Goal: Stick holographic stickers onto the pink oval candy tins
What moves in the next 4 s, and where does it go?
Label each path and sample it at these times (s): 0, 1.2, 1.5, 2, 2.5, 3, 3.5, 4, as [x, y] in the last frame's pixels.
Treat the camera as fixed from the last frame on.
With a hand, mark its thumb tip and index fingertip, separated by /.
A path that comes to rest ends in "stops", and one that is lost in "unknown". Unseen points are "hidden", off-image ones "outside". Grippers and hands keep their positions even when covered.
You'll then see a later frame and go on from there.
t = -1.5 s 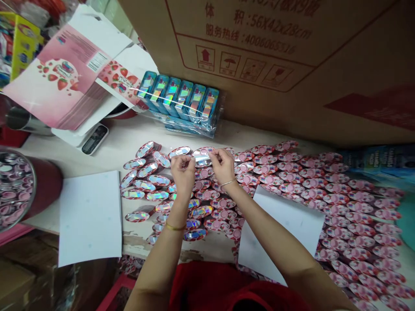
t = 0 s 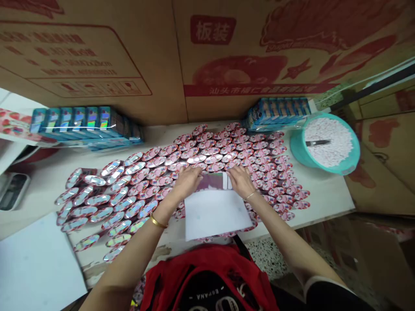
white-backed holographic sticker sheet: [216, 207] [207, 203] [204, 202] [190, 202] stops
small holographic sticker: hidden hidden hidden hidden hidden [123, 190] [138, 190] hidden
left hand: [202, 176]/[203, 174] [201, 174]/[208, 162] [174, 178]/[155, 165] [124, 186]/[105, 183] [134, 185]/[116, 178] [113, 196]/[112, 198] [131, 195]/[131, 197] [130, 179]/[129, 176]
right hand: [227, 173]/[225, 171] [214, 161]/[215, 168] [204, 164]/[204, 161] [141, 177]/[145, 181] [142, 173]/[146, 173] [130, 184]/[137, 180] [143, 186]/[148, 189] [160, 165]/[160, 157]

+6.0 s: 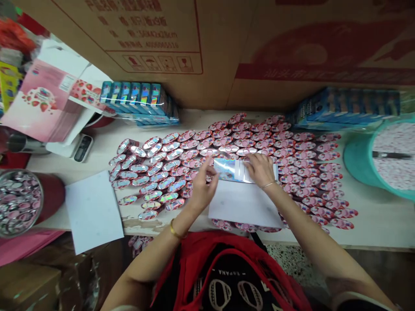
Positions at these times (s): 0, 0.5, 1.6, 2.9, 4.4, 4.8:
left hand: [219, 173]/[212, 155] [173, 174]/[160, 166] [170, 174]/[157, 164] [171, 148]/[171, 152] [229, 164]/[231, 157] [228, 160]/[231, 156]
right hand: [245, 160]/[244, 158] [186, 170]/[190, 174] [184, 170]/[186, 176] [185, 143]/[188, 148] [247, 176]/[246, 173] [236, 157]/[235, 162]

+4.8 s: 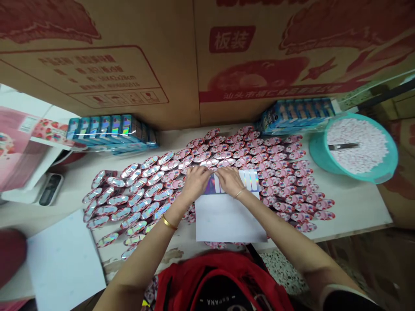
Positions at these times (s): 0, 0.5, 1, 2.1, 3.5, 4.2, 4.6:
white-backed holographic sticker sheet: [228, 210] [230, 206] [232, 215] [217, 203] stops
left hand: [210, 176]/[212, 172] [206, 188]/[207, 186] [206, 182]/[213, 170] [163, 181]/[146, 174] [160, 169]/[159, 173] [162, 170]/[158, 170] [193, 158]/[193, 155]
right hand: [217, 172]/[217, 177] [219, 168]/[219, 171] [218, 171]/[218, 177] [175, 173]/[178, 177] [174, 163]/[176, 167] [178, 164]/[177, 164] [199, 159]/[197, 153]

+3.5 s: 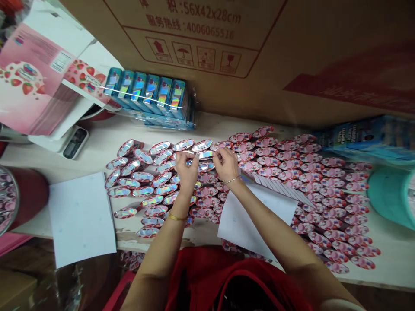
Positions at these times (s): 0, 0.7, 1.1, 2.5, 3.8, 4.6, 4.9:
white-backed holographic sticker sheet: [258, 216] [258, 216] [258, 216] [274, 219] [275, 228] stops
small holographic sticker: hidden hidden hidden hidden [217, 190] [207, 177] [208, 180]
left hand: [196, 155]/[194, 159] [196, 156]/[191, 154] [242, 155]/[240, 150] [243, 183]/[244, 174] [212, 188]/[195, 170] [197, 176]/[190, 162] [198, 188]/[193, 189]
right hand: [215, 153]/[214, 158] [214, 154]/[212, 153] [273, 166]/[268, 156] [261, 168]/[259, 173] [230, 187]/[229, 192] [217, 178]/[217, 168] [217, 186]/[217, 180]

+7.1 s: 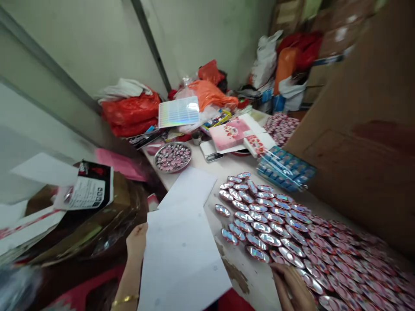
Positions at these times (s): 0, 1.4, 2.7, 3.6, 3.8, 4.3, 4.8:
shiny holographic sticker sheet: hidden hidden [258, 227] outside outside outside outside
left hand: [145, 228]/[145, 229] [163, 197]/[164, 199] [241, 165]/[238, 164] [352, 224]/[361, 191] [375, 205]/[356, 200] [374, 224]/[377, 203] [354, 201]/[346, 179]
right hand: [276, 280]/[271, 271] [225, 228]/[222, 227] [272, 218]/[268, 221] outside/[400, 256] outside outside/[413, 227] outside/[375, 223]

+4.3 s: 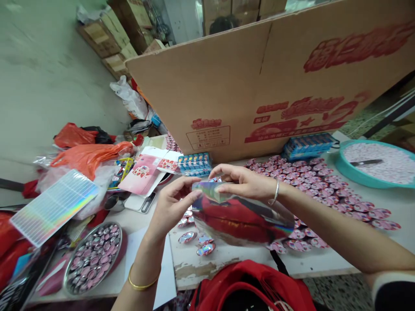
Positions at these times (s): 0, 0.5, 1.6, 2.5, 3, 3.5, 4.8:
shiny holographic sticker sheet: [239, 216] [239, 221] [205, 194] [192, 240] [193, 238] [223, 262] [212, 227]
left hand: [201, 192]/[200, 178] [194, 185]/[192, 171] [177, 201]/[177, 190] [185, 195]/[182, 199] [174, 213]/[171, 217] [192, 234]/[181, 226] [217, 201]/[218, 199]
right hand: [216, 189]/[210, 180] [209, 186]/[208, 186] [230, 164]/[237, 171] [200, 198]/[201, 202] [208, 209]/[212, 213] [208, 227]/[212, 229] [214, 192]/[221, 199]

